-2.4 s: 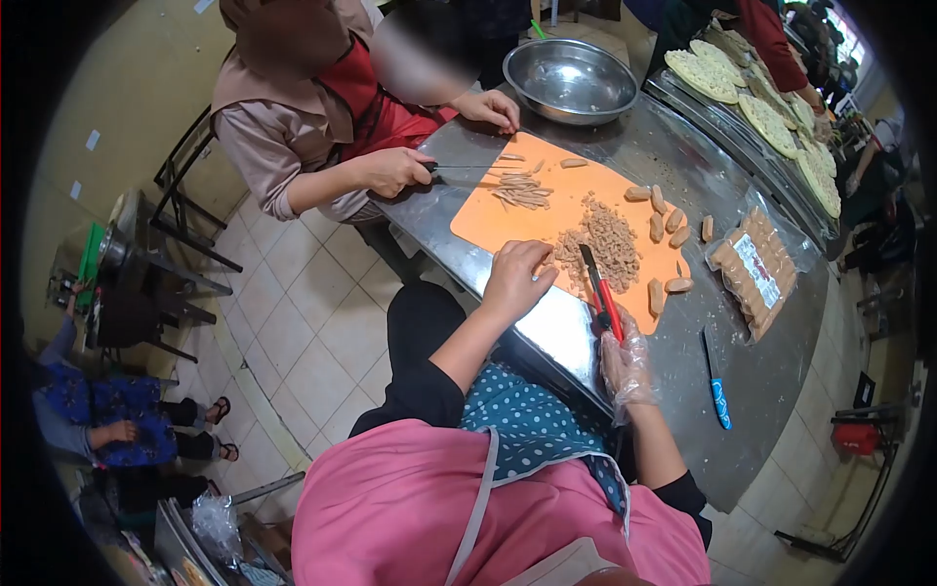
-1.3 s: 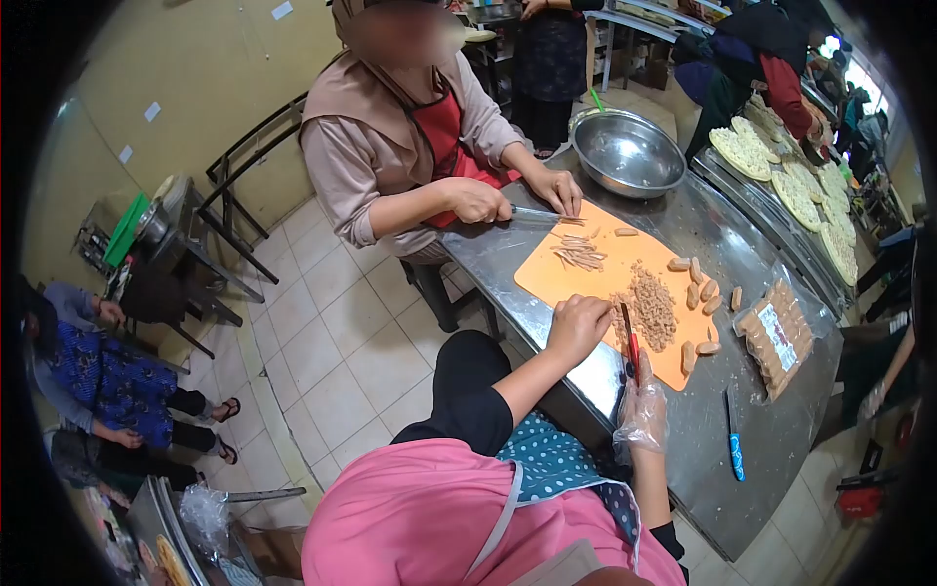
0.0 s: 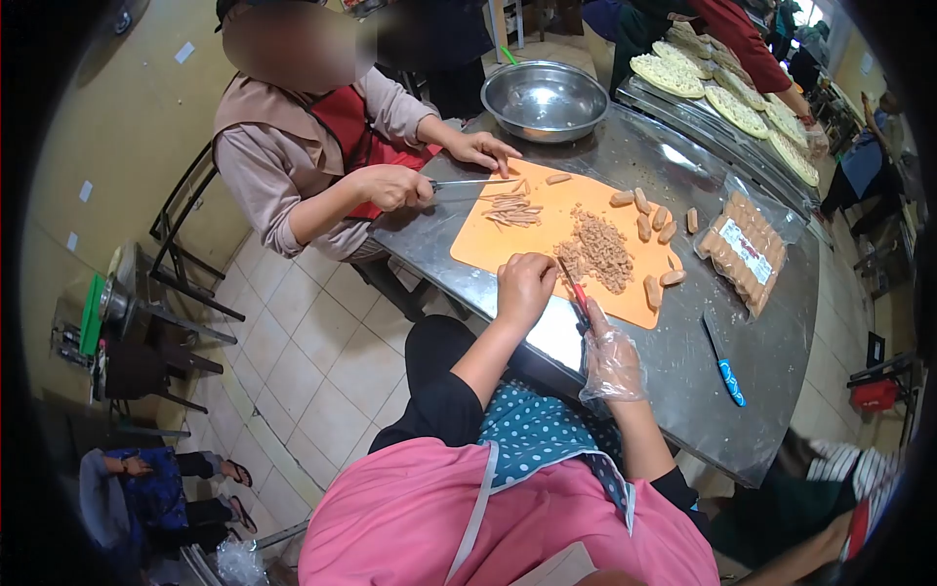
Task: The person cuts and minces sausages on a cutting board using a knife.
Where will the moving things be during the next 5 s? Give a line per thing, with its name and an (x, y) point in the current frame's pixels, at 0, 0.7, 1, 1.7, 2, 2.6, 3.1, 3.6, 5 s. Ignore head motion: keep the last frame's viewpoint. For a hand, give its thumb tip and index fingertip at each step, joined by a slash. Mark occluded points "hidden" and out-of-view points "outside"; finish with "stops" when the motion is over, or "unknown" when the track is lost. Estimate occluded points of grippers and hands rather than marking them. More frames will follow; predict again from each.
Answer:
right hand: (592, 338)/(591, 300) (589, 333)/(581, 287) (601, 351)/(593, 303) (595, 346)/(593, 308) (585, 338)/(584, 299) (596, 360)/(590, 317) (588, 354)/(583, 307) (593, 359)/(588, 304) (598, 364)/(589, 307)

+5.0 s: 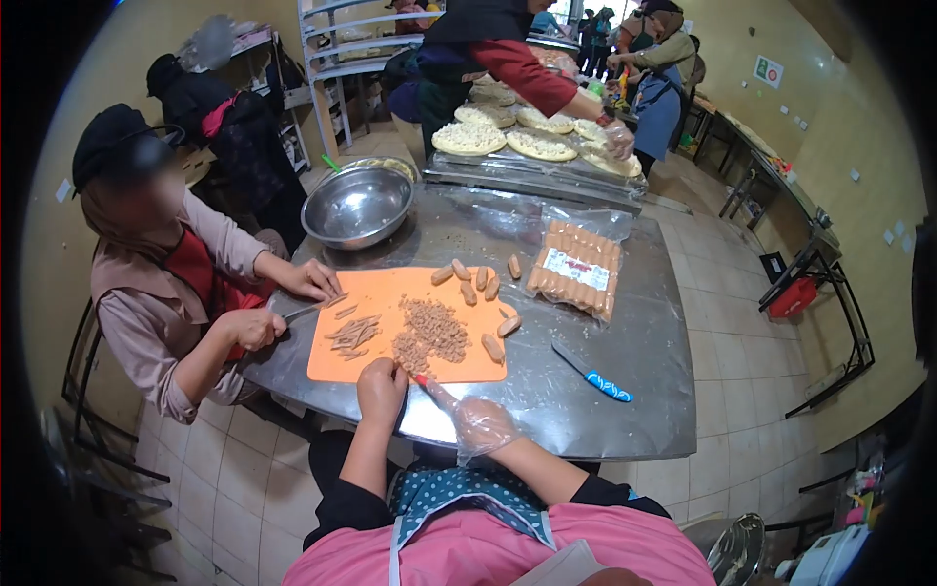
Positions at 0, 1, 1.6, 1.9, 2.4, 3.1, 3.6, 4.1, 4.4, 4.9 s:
right hand: (463, 427)/(433, 383) (459, 423)/(432, 384) (460, 419)/(437, 383) (460, 419)/(433, 386) (448, 416)/(427, 384) (447, 418)/(430, 387) (443, 416)/(422, 383) (454, 424)/(437, 391) (445, 418)/(425, 386) (453, 422)/(430, 392)

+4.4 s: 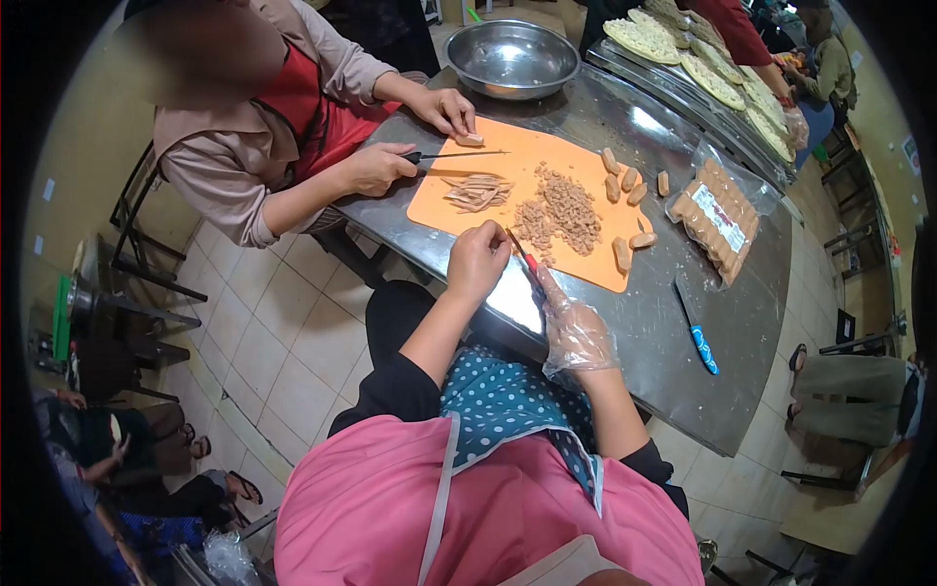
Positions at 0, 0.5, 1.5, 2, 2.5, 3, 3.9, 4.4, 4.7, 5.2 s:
red-handled knife: (530, 262) (535, 268) (569, 264) (514, 249) (527, 278) (580, 268) (671, 209) (675, 209) stops
pile of minced sausage: (561, 211) (561, 211) (561, 211) (561, 211) (561, 211) (561, 211) (568, 209) (581, 219) (586, 211) (576, 209)
left hand: (506, 242)/(498, 242) (506, 241)/(498, 242) (539, 254)/(535, 225) (497, 241)/(488, 235) (496, 240)/(491, 242) (565, 283)/(566, 237) (579, 232)/(543, 182) (596, 171)/(563, 150) (587, 159)/(571, 140) (568, 147)/(554, 145)
right hand: (551, 313)/(544, 270) (560, 320)/(547, 278) (575, 305)/(582, 267) (529, 293)/(525, 253) (546, 330)/(539, 286) (594, 313)/(583, 279) (652, 235)/(652, 233) (653, 236)/(654, 231) (658, 235)/(659, 229) (660, 234)/(659, 230)

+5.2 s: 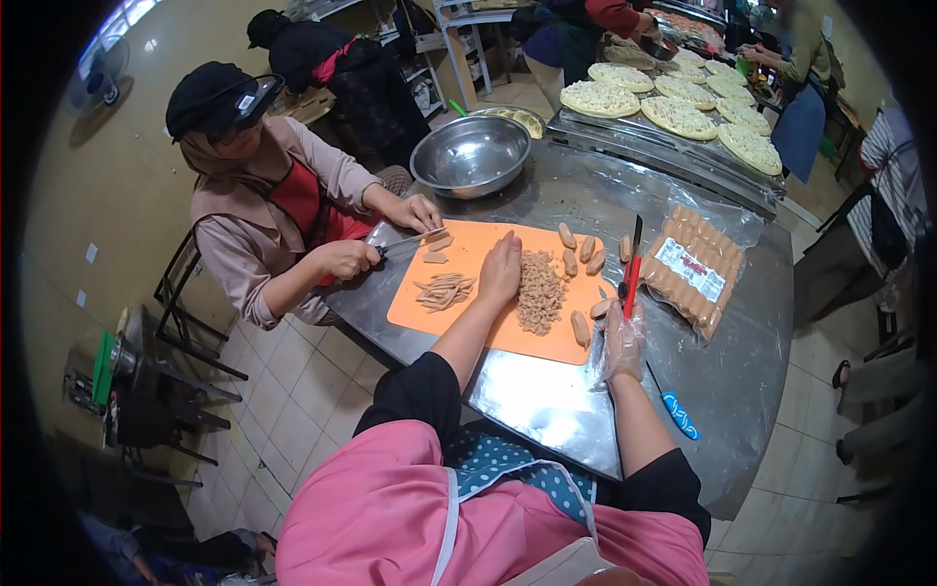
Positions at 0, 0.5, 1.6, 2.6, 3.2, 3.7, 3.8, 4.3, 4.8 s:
red-handled knife: (632, 272) (636, 271) (638, 269) (627, 281) (592, 324) (523, 337) (518, 333) stops
bunch of sausage strips: (444, 290) (444, 290) (456, 287) (481, 305) (478, 315) (483, 310) (485, 309) (489, 310) (493, 311)
left hand: (513, 237)/(511, 234) (552, 245)/(550, 230) (461, 305)/(458, 284) (493, 319)/(480, 289) (486, 282)/(486, 280) (484, 321)/(478, 299) (486, 325)/(481, 303) (492, 328)/(486, 299) (492, 322)/(491, 303)
right hand: (614, 303)/(615, 299) (613, 303)/(616, 298) (618, 301)/(619, 299) (615, 309)/(612, 305) (578, 358)/(579, 349) (531, 374)/(539, 341) (528, 370)/(535, 338) stops

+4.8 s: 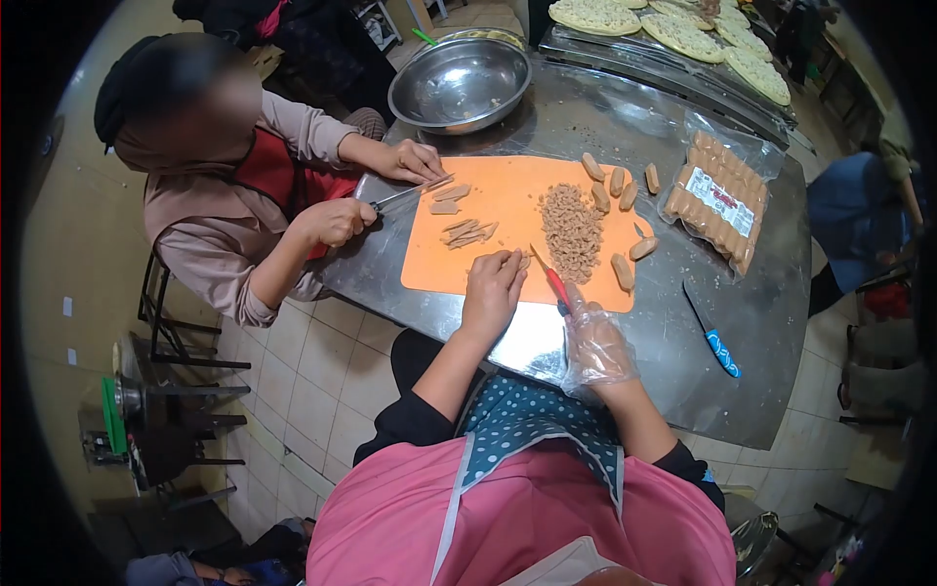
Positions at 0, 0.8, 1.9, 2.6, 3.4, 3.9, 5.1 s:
right hand: (570, 322)/(572, 284) (570, 330)/(563, 289) (575, 321)/(555, 275) (588, 316)/(575, 300) (587, 338)/(571, 291) (592, 344)/(575, 295) (576, 349)/(563, 301)

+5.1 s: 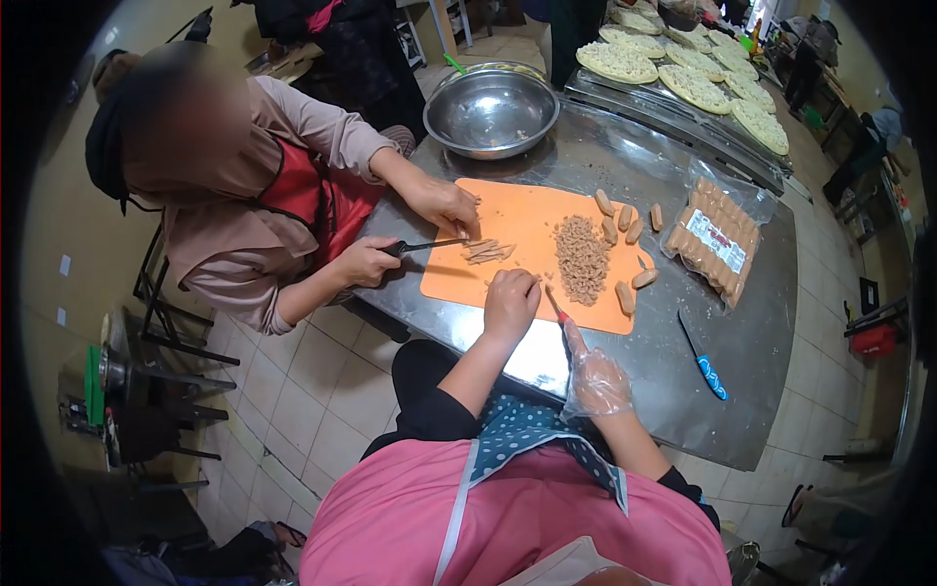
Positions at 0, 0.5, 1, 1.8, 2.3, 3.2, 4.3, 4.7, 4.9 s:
red-handled knife: (562, 318) (553, 308) (545, 301) (543, 302) (540, 305) (555, 317) (548, 315) (557, 330) (551, 317)
right hand: (580, 366)/(571, 321) (572, 361)/(564, 312) (563, 351)/(557, 304) (567, 354)/(556, 307) (563, 347)/(550, 304) (576, 359)/(567, 318) (565, 357)/(560, 319) (576, 373)/(569, 334) (567, 358)/(561, 317)

